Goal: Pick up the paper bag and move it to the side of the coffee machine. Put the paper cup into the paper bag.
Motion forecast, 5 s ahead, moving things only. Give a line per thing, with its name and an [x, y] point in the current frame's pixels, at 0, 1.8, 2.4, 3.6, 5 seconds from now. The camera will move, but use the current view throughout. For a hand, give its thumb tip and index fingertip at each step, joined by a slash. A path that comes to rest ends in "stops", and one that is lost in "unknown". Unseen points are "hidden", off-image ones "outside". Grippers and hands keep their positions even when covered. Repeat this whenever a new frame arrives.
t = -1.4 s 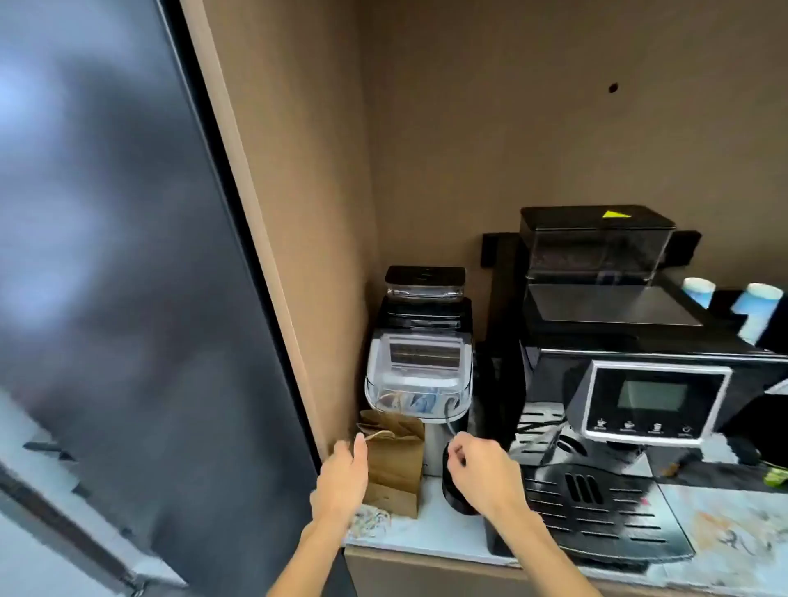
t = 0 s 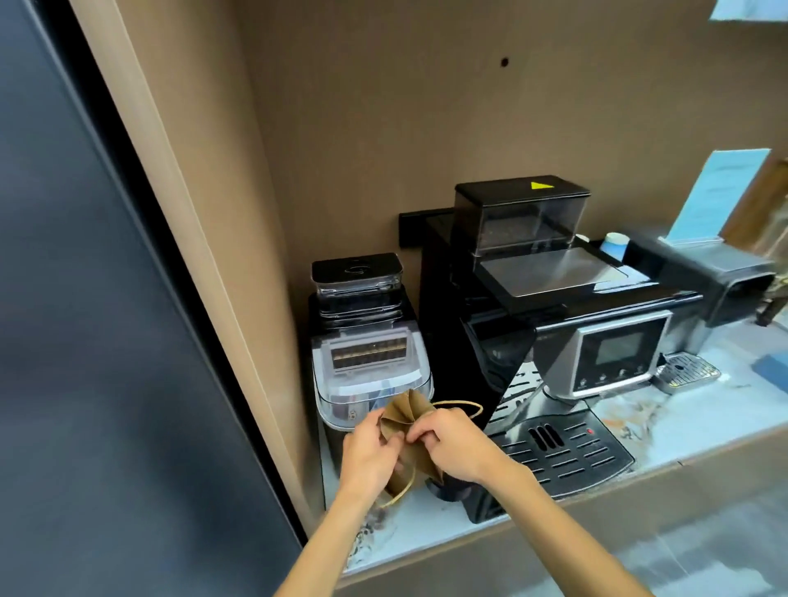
brown paper bag: [409, 439] outside outside [701, 372] [667, 366]
left hand: [395, 434]/[398, 415] outside outside [673, 373]/[669, 371] [654, 369]/[648, 333]
right hand: [433, 433]/[406, 440] outside outside [717, 374]/[705, 344] [685, 353]/[663, 336]

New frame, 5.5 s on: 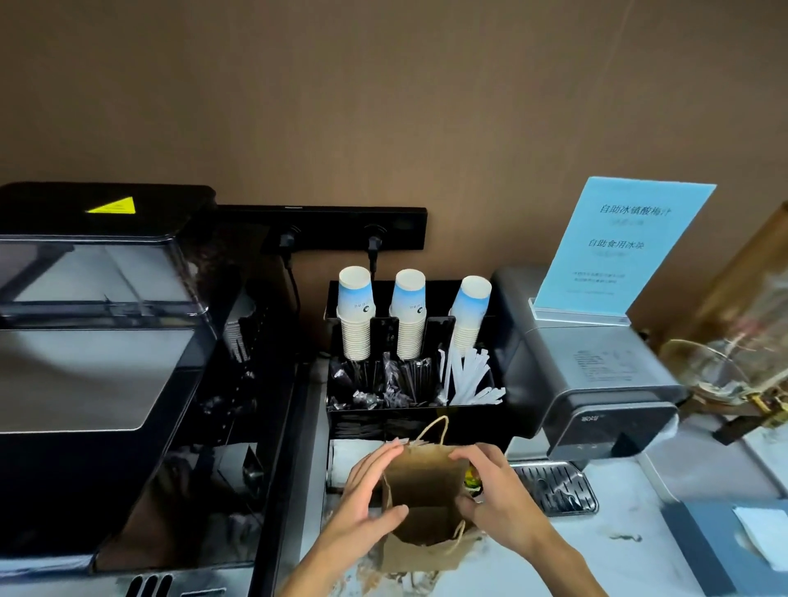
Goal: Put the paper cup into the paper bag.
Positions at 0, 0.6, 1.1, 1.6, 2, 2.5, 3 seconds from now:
blue and white paper cup: [355, 293] [355, 293] [353, 297] [364, 260] [419, 298] [457, 325] [446, 352]
right hand: [460, 500]/[447, 458] [429, 333]/[428, 334] [344, 289]/[353, 286] [369, 246]/[375, 251] [446, 308]/[455, 301] [460, 363]/[482, 349] [437, 408]/[454, 310]

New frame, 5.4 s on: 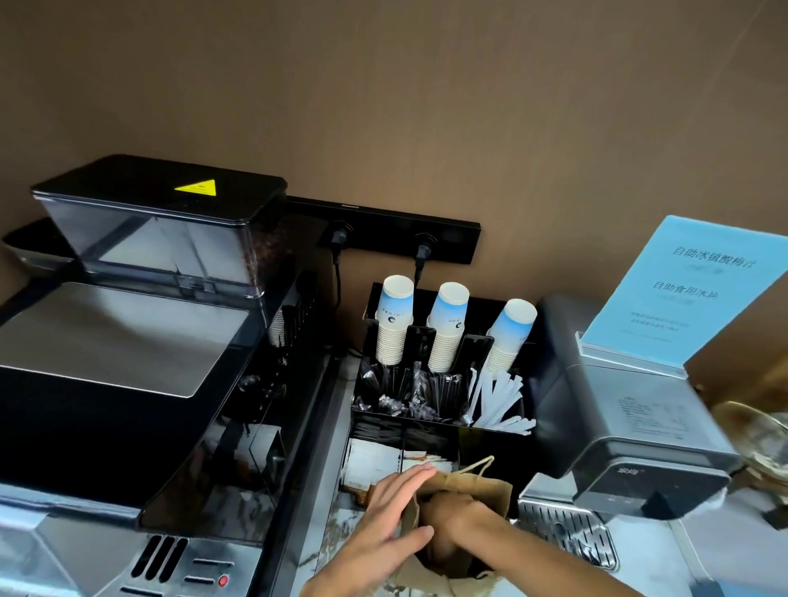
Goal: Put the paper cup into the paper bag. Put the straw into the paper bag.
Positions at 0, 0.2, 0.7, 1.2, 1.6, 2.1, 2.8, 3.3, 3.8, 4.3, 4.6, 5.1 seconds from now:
wrapped black straw: hidden hidden hidden hidden [410, 369] [533, 423] [501, 531] hidden hidden hidden hidden hidden

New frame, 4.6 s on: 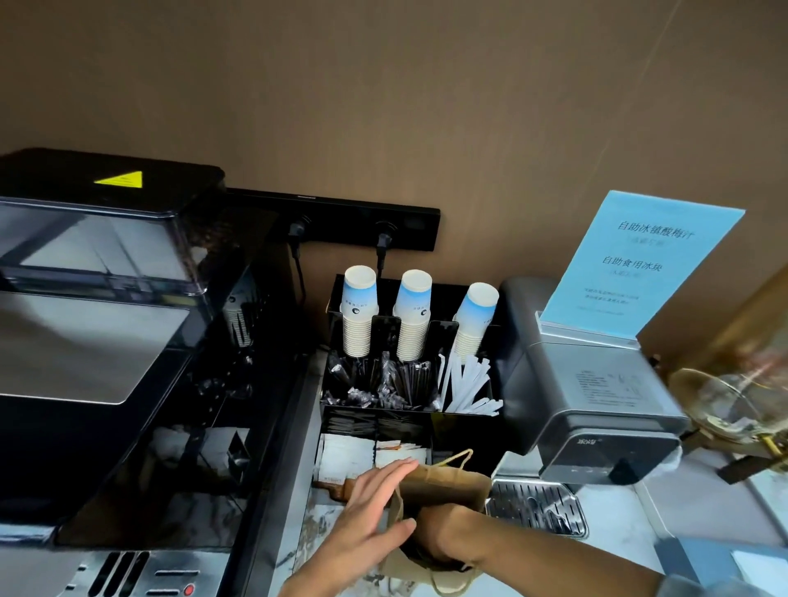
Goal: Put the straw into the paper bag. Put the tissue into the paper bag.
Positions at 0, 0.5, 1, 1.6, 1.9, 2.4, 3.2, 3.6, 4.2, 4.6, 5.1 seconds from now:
white tissue: [761, 571] [761, 571] [761, 571] [761, 571] [773, 585] [763, 587] [558, 531] [505, 565] hidden hidden hidden
left hand: [418, 521]/[417, 461] [432, 524]/[433, 471] [451, 522]/[447, 472] [480, 525]/[466, 473] [480, 525]/[465, 473] [480, 520]/[464, 472] [498, 534]/[497, 491] [491, 531]/[496, 493] [479, 540]/[485, 494] [477, 542]/[478, 490] [473, 526]/[476, 483]
right hand: [431, 529]/[431, 519] [452, 546]/[450, 542] [512, 506]/[517, 508] [758, 579]/[769, 579] [763, 588]/outside outside [567, 525]/[596, 567] [499, 538]/[489, 544] [457, 524]/[450, 533] [458, 545]/[446, 536] [486, 533]/[467, 530]

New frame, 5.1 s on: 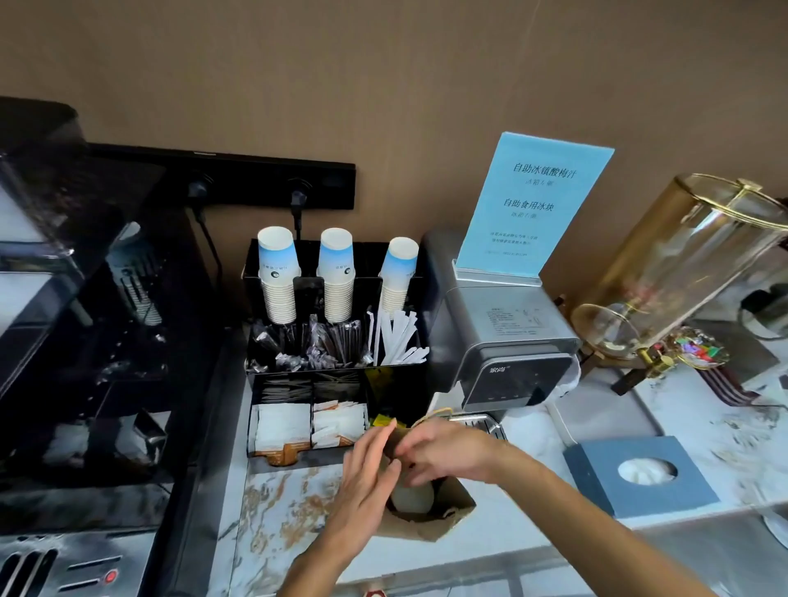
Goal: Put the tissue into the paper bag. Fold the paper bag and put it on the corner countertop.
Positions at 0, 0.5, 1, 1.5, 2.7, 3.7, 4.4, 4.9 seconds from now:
brown paper bag: [425, 496] [425, 496] [410, 490] [407, 497] [402, 499] [407, 489] [410, 487] [403, 488]
left hand: [400, 459]/[402, 421] [338, 528]/[362, 463] [380, 511]/[380, 486] [364, 485]/[387, 480] [388, 487]/[386, 478] [385, 512]/[382, 468] [397, 498]/[391, 475] [389, 487]/[383, 473]
right hand: [415, 464]/[398, 466] [470, 572]/[469, 514] [425, 506]/[422, 481] [442, 506]/[444, 488] [404, 486]/[406, 474] [431, 512]/[423, 471] [416, 500]/[420, 481] [411, 491]/[417, 483]

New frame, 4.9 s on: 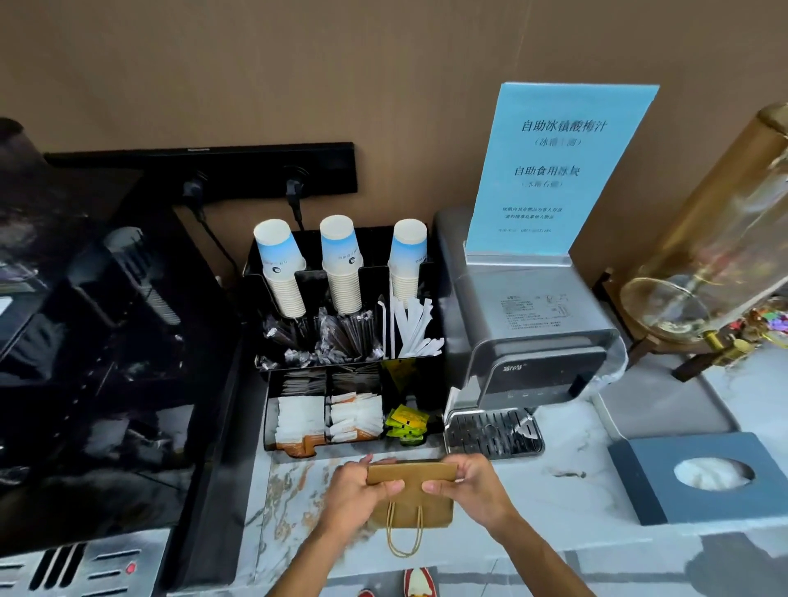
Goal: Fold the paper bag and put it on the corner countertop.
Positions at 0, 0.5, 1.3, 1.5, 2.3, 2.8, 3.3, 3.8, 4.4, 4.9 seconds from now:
brown paper bag: [411, 494] [468, 524] outside outside outside outside outside outside outside outside
left hand: [401, 488]/[397, 472] [470, 501]/[465, 497] outside outside outside outside outside outside outside outside
right hand: [424, 494]/[430, 486] [477, 518]/[491, 519] outside outside outside outside outside outside outside outside

